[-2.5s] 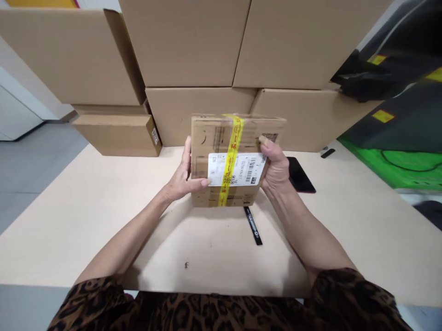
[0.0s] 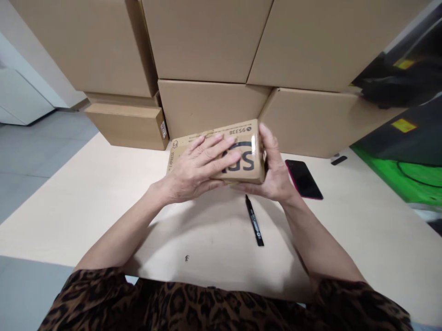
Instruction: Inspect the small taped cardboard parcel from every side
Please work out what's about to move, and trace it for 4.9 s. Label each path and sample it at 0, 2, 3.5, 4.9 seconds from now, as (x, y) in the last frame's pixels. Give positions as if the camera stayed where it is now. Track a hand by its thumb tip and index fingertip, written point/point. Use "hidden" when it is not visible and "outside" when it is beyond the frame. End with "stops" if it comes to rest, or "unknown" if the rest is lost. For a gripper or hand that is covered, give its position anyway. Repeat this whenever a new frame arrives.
small cardboard parcel with yellow tape: (220, 154) (228, 153) (233, 131) (231, 128)
right hand: (230, 193)/(259, 125) (238, 192)/(281, 119) (284, 131)/(255, 131) (275, 134)/(276, 122)

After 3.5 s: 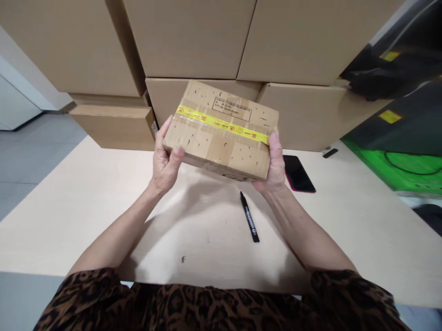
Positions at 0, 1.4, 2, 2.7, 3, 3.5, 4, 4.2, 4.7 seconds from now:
small cardboard parcel with yellow tape: (223, 130) (221, 127) (223, 130) (227, 138) (217, 148) (198, 169) (200, 167) (201, 167) (206, 160)
left hand: (180, 156)/(172, 119) (182, 150)/(175, 135) (185, 154)/(175, 132) (193, 157)/(182, 135) (214, 172)/(202, 141) (224, 172)/(217, 170) (213, 172)/(214, 172) (212, 170)/(212, 166) (223, 180)/(224, 163)
right hand: (273, 129)/(246, 129) (264, 131)/(266, 119) (274, 123)/(265, 122) (273, 120)/(261, 123) (254, 135)/(260, 127) (225, 159)/(236, 141) (226, 158)/(238, 142) (226, 158)/(239, 143) (232, 148)/(240, 145)

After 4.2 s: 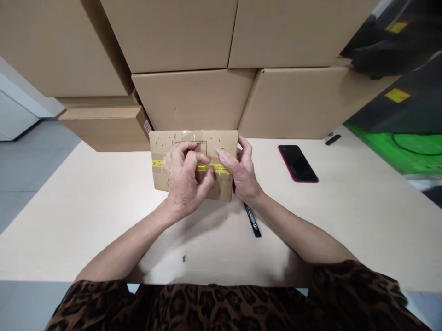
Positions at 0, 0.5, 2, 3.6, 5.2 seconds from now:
small cardboard parcel with yellow tape: (195, 165) (200, 157) (200, 161) (203, 156) (222, 140)
left hand: (206, 167)/(207, 164) (219, 177)/(219, 159) (204, 170)/(165, 124) (183, 150)/(178, 129) (199, 178)/(174, 118)
right hand: (219, 154)/(234, 137) (225, 143)/(236, 139) (214, 161)/(236, 139) (218, 162)/(233, 140) (288, 110)/(249, 114)

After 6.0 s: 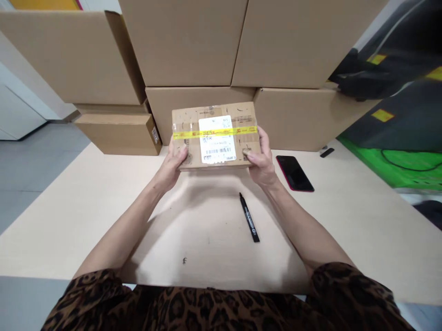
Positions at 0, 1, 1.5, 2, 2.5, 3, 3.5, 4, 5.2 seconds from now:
small cardboard parcel with yellow tape: (215, 136) (218, 149) (219, 142) (222, 150) (217, 154) (215, 149) (217, 153) (217, 157) (216, 165)
right hand: (245, 153)/(249, 128) (241, 164)/(249, 119) (272, 161)/(248, 117) (265, 133)/(243, 128) (259, 140)/(246, 134) (260, 150)/(251, 124) (245, 142)/(243, 139) (247, 145)/(236, 139) (219, 185)/(217, 153)

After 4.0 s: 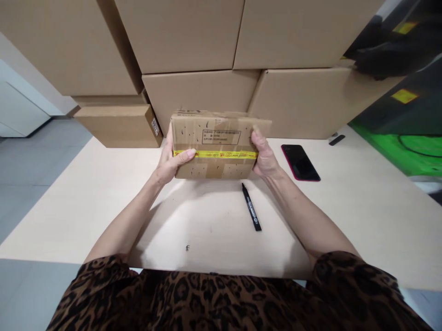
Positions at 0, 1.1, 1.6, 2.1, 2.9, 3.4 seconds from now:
small cardboard parcel with yellow tape: (218, 146) (217, 154) (201, 145) (207, 153) (224, 142) (234, 145)
left hand: (195, 152)/(186, 122) (175, 131)/(192, 142) (175, 139)/(178, 141) (175, 144)/(177, 122) (205, 165)/(203, 134) (204, 165)/(202, 133)
right hand: (249, 132)/(238, 127) (220, 175)/(217, 141) (215, 177)/(219, 139) (227, 154)/(221, 139) (237, 143)/(241, 121) (254, 128)/(249, 120)

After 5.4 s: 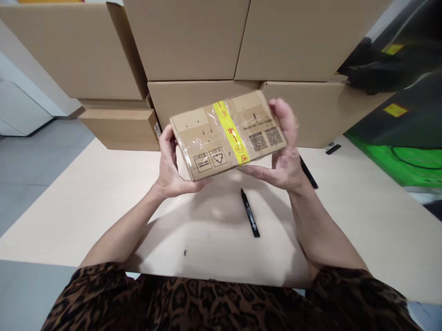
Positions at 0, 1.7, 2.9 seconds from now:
small cardboard parcel with yellow tape: (228, 135) (227, 152) (224, 147)
left hand: (205, 193)/(178, 125) (204, 188)/(203, 140) (177, 145)/(187, 119)
right hand: (240, 177)/(274, 100) (233, 186)/(268, 111) (259, 131)/(234, 130)

